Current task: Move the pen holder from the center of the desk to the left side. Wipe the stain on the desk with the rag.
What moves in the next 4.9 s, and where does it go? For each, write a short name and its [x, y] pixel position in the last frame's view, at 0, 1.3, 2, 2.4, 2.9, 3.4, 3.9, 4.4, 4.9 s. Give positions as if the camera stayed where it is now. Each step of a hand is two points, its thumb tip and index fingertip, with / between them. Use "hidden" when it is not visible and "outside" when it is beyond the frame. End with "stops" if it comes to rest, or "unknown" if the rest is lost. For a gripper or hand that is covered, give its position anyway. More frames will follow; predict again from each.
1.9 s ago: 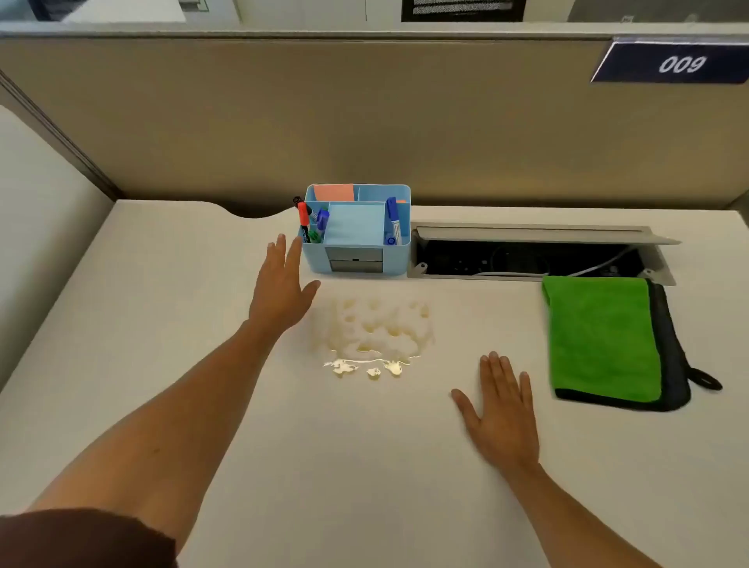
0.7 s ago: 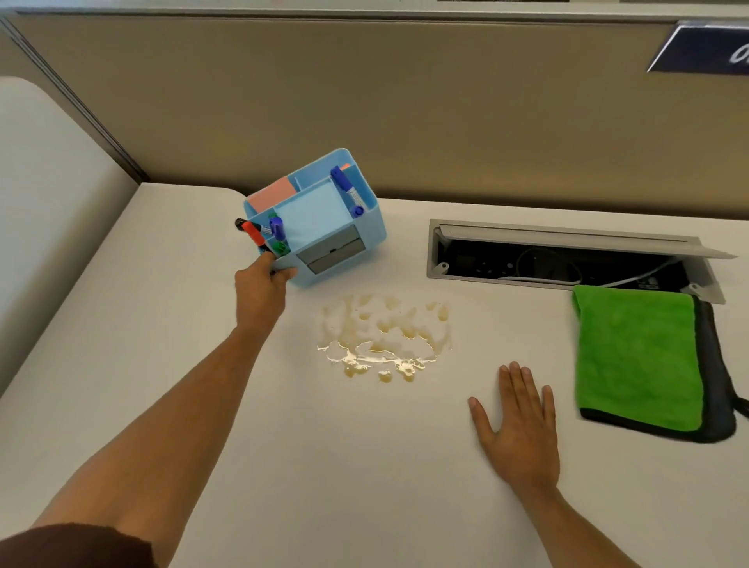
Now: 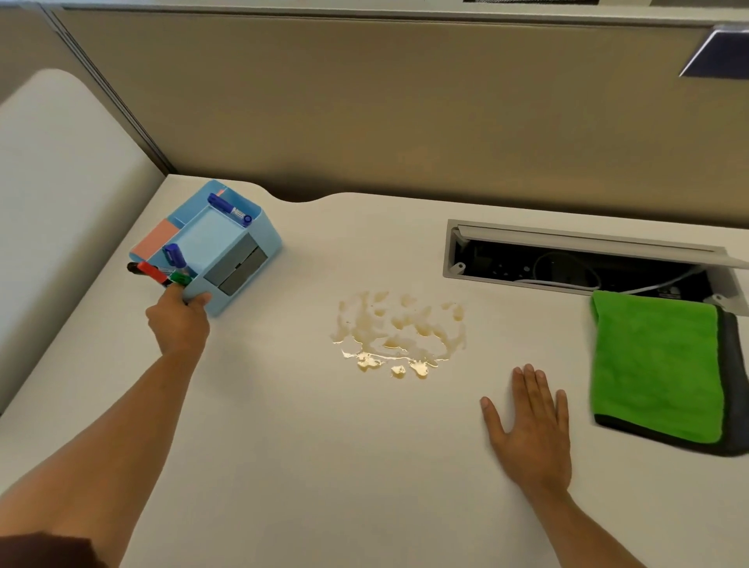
green rag with dark gray trim: [668, 371] [668, 371] [669, 367] [508, 321] [410, 328] [395, 285] [358, 317] [482, 334] [411, 355]
left hand: [208, 289]/[193, 287] [307, 390]/[289, 365] stops
right hand: [489, 404]/[521, 373] [508, 397]/[546, 369] [618, 375]/[640, 355] [475, 352]/[484, 324] [403, 374]/[396, 348] [384, 319]/[381, 303] [367, 363]/[354, 346] [485, 390]/[480, 354] [404, 412]/[395, 388]

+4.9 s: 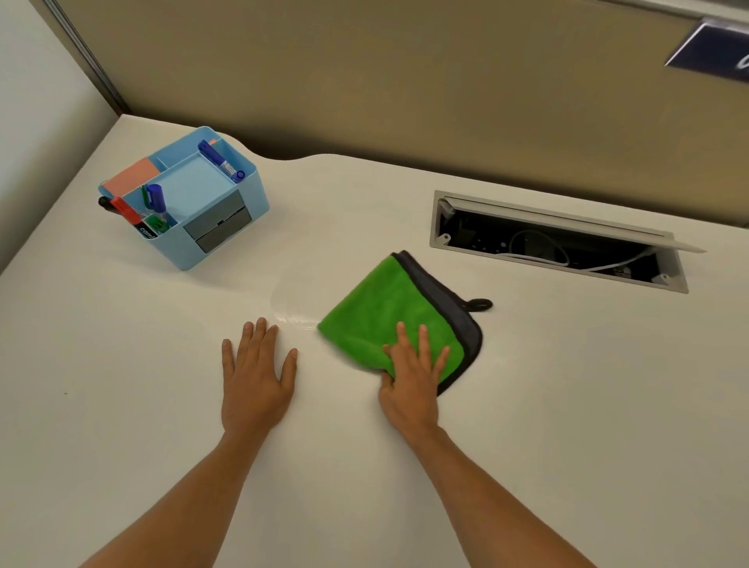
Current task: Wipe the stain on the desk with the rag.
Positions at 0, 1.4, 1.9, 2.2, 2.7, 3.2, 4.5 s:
green rag with dark gray trim: [403, 320] [396, 239] [335, 257] [345, 288] [510, 299] [387, 292] [414, 339]
left hand: [289, 354]/[270, 328] [287, 369]/[255, 335] [285, 368]/[258, 336] stops
right hand: [392, 375]/[384, 353] [371, 272]/[372, 242] [333, 307]/[311, 275] [340, 341]/[326, 312] [477, 328]/[483, 300] [366, 339]/[358, 304] [391, 398]/[384, 358]

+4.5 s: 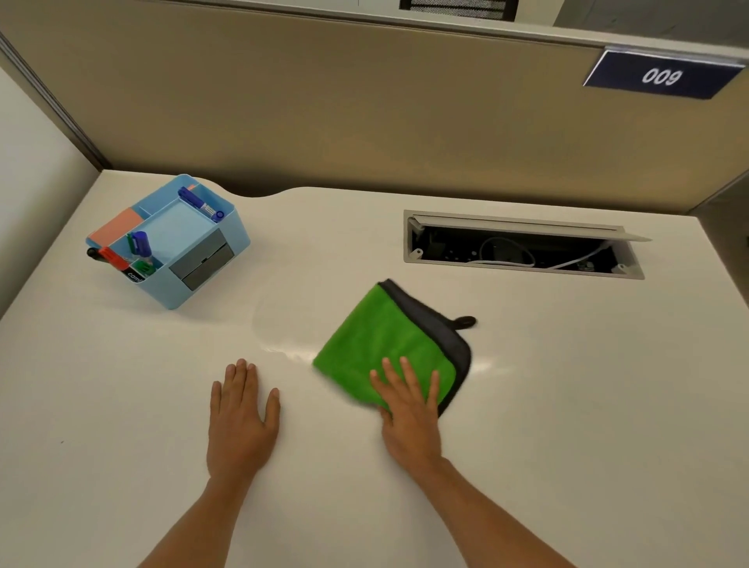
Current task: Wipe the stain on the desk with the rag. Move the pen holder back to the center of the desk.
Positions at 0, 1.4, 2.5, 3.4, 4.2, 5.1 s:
light blue pen holder: [171, 240] [171, 240] [171, 240] [171, 240] [171, 240] [202, 236]
green rag with dark gray trim: [394, 348] [343, 285] [309, 299] [418, 371] [427, 382] [438, 355]
left hand: [272, 393]/[249, 366] [382, 305]/[373, 281] [326, 337]/[312, 313] [423, 431]/[421, 392] [219, 306]/[184, 284] [176, 272]/[166, 263]
right hand: [382, 409]/[371, 371] [480, 421]/[490, 400] [483, 420]/[490, 400] [447, 384]/[458, 353] [389, 382]/[404, 345] [412, 343]/[427, 328]

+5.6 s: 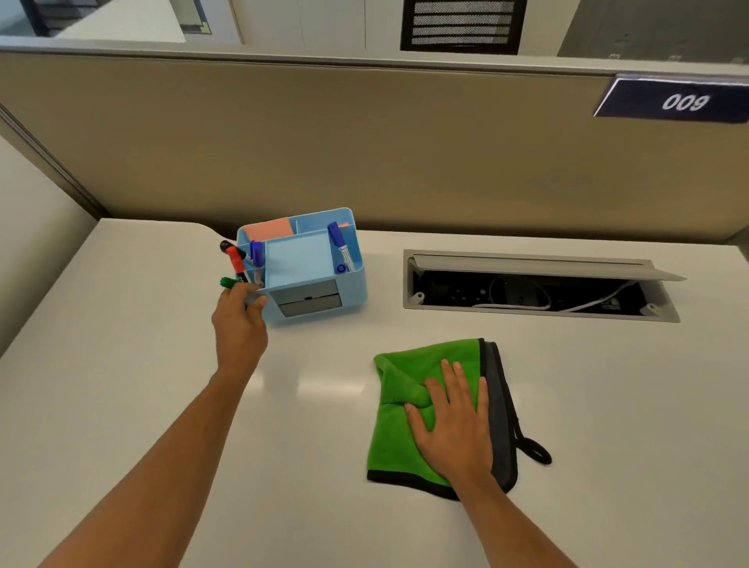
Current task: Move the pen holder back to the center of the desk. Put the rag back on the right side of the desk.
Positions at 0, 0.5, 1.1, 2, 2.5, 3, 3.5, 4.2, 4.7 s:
light blue pen holder: [302, 265] [345, 261] stops
green rag with dark gray trim: [442, 416] [442, 416] [442, 416] [466, 429] [537, 457] [517, 451] [519, 444] [603, 386] [606, 385]
left hand: [259, 297]/[256, 290] [303, 285]/[300, 277] [312, 278]/[308, 270] [352, 474]/[345, 441] [359, 487]/[348, 451] stops
right hand: [412, 406]/[430, 384] [412, 404]/[428, 385] [412, 404]/[428, 384] [441, 418]/[452, 399] [509, 431]/[526, 420] [530, 425]/[571, 421] [553, 416]/[562, 407] [556, 378]/[593, 349] [553, 395]/[569, 359]

